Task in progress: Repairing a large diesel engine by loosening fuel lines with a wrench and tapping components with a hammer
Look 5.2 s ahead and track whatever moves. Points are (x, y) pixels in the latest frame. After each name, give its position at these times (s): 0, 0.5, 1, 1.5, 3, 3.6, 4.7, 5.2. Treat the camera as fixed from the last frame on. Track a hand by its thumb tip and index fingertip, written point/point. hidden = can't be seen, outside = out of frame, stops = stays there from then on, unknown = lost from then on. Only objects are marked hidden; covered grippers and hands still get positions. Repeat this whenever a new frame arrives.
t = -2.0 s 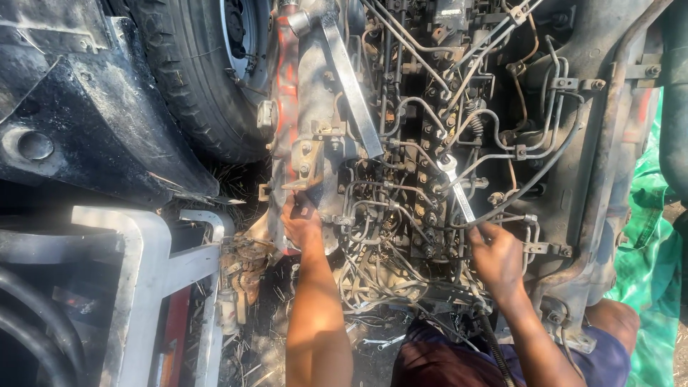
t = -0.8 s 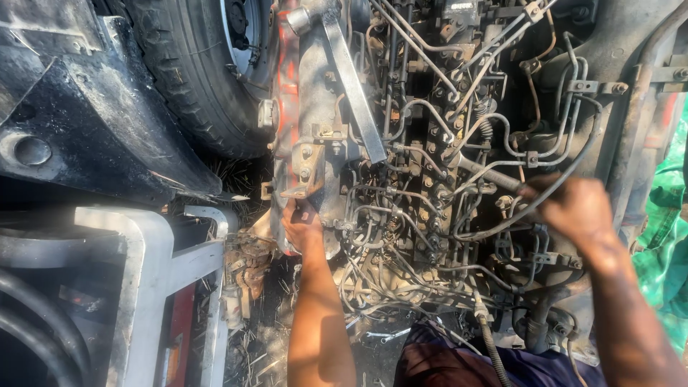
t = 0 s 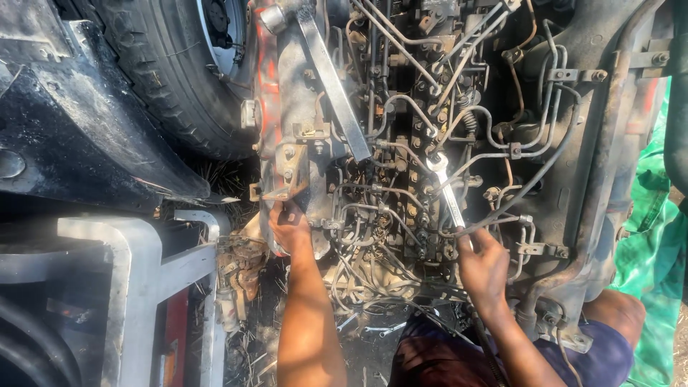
silver open-end wrench: (449, 197) (447, 192) (483, 159) (476, 188) (452, 197) (517, 160) (454, 194) (484, 166)
left hand: (285, 206)/(291, 207) (287, 206)/(295, 209) (297, 197)/(280, 201) (287, 196)/(289, 201) (285, 207)/(294, 210) (287, 193)/(282, 198) (287, 205)/(294, 209) (288, 193)/(288, 198)
right hand: (459, 232)/(457, 224) (451, 229)/(447, 229) (511, 169)/(529, 168) (496, 213)/(500, 217) (464, 225)/(465, 227) (551, 174)/(558, 174) (458, 223)/(459, 228) (507, 184)/(520, 189)

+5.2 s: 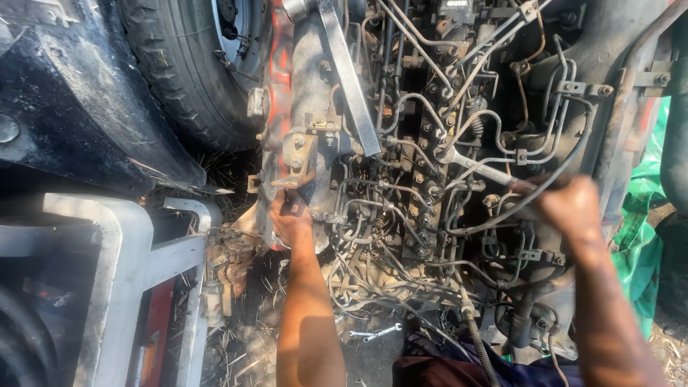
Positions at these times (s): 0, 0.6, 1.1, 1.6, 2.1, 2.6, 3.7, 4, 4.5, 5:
silver open-end wrench: (486, 171) (473, 191) (454, 196) (487, 162) (481, 188) (460, 193) (478, 192) (461, 193) (479, 164) (492, 181)
left hand: (288, 185)/(287, 190) (287, 196)/(293, 200) (285, 195)/(292, 200) (289, 184)/(285, 187) (296, 195)/(281, 194) (285, 191)/(292, 194) (296, 199)/(278, 184) (291, 191)/(285, 190) (287, 184)/(284, 187) (288, 182)/(281, 186)
right hand: (508, 190)/(519, 195) (483, 223)/(487, 227) (454, 228)/(456, 232) (518, 176)/(526, 175) (500, 217)/(505, 217) (464, 223)/(465, 229) (497, 217)/(501, 216) (470, 222)/(471, 223) (506, 184)/(515, 192) (518, 205)/(519, 209)

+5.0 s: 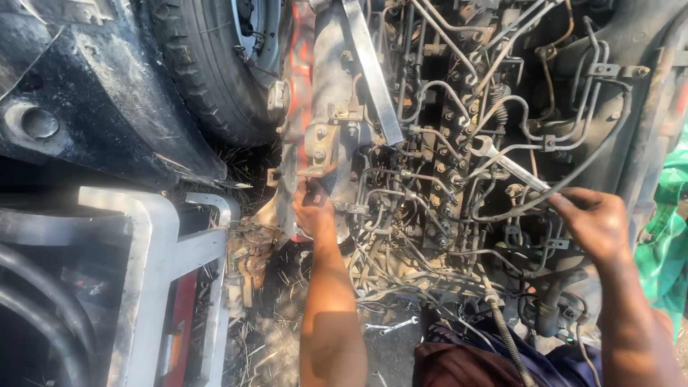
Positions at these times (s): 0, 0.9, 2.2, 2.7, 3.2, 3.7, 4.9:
silver open-end wrench: (519, 172) (477, 186) (482, 185) (495, 172) (503, 178) (475, 185) (511, 164)
left hand: (311, 177)/(303, 181) (309, 190)/(313, 195) (305, 190)/(310, 195) (307, 190)/(310, 194) (317, 192)/(296, 186) (309, 191)/(305, 191) (306, 184)/(301, 189)
right hand: (548, 196)/(549, 200) (481, 215)/(474, 221) (496, 220)/(491, 225) (513, 193)/(521, 205) (535, 200)/(530, 208) (486, 218)/(476, 221) (545, 176)/(549, 190)

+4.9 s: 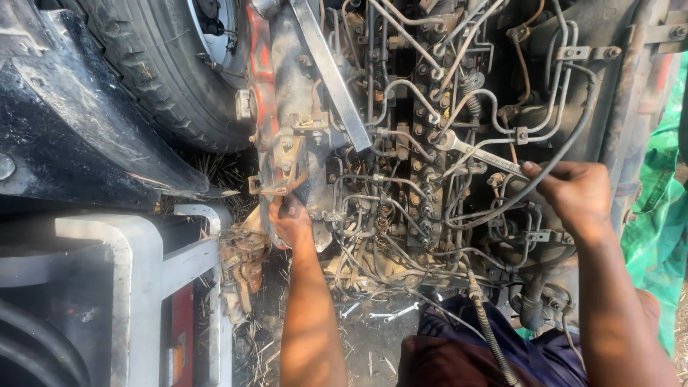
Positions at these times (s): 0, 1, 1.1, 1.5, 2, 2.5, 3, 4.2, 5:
silver open-end wrench: (489, 158) (463, 186) (459, 184) (447, 181) (488, 144) (466, 186) (452, 182) (513, 148) (451, 188)
right hand: (523, 169)/(528, 182) (482, 218)/(478, 219) (476, 217)/(471, 218) (454, 216)/(445, 216) (529, 150)/(534, 147) (487, 216)/(482, 220) (470, 217)/(457, 225) (553, 168)/(550, 187) (466, 224)/(454, 225)

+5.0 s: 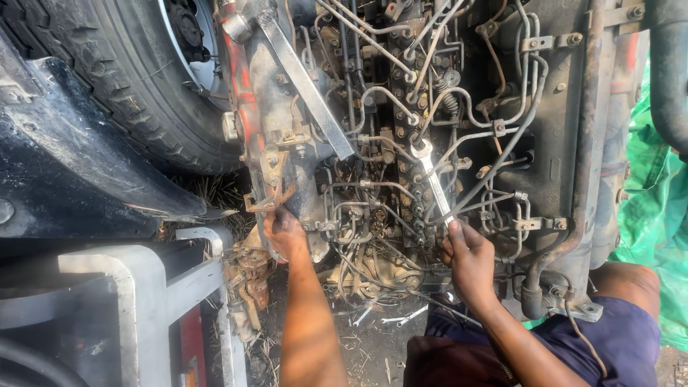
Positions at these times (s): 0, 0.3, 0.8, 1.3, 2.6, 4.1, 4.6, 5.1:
silver open-end wrench: (436, 187) (437, 187) (431, 187) (472, 143) (432, 181) (534, 197) (463, 202) (442, 181)
left hand: (279, 214)/(287, 212) (279, 214)/(286, 211) (282, 213)/(289, 216) (280, 203)/(278, 206) (279, 209)/(286, 216) (273, 201)/(284, 207) (275, 203)/(278, 207) (282, 214)/(287, 216)
right hand: (455, 221)/(444, 223) (451, 226)/(442, 225) (440, 221)/(431, 218) (509, 148)/(514, 148) (451, 217)/(439, 216) (539, 238)/(547, 245) (481, 244)/(471, 247) (462, 220)/(455, 213)

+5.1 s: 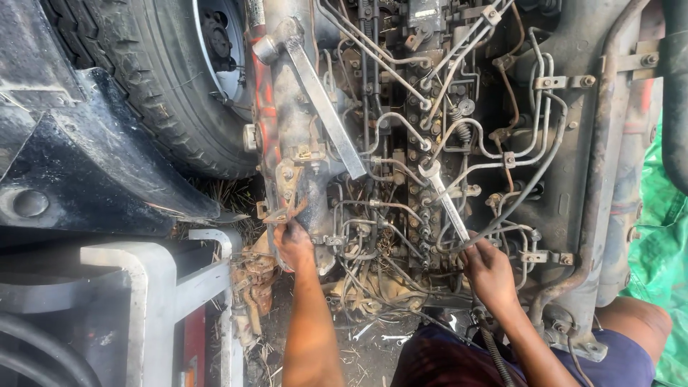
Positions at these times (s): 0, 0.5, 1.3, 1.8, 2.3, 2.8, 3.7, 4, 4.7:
silver open-end wrench: (448, 204) (457, 206) (483, 172) (460, 199) (446, 209) (471, 181) (449, 208) (473, 177) (489, 176)
right hand: (465, 245)/(459, 237) (482, 245)/(477, 233) (533, 182)/(530, 185) (492, 242)/(483, 241) (464, 252)/(462, 239) (504, 203)/(509, 200) (467, 246)/(464, 238) (508, 191)/(515, 188) (528, 197)/(522, 201)

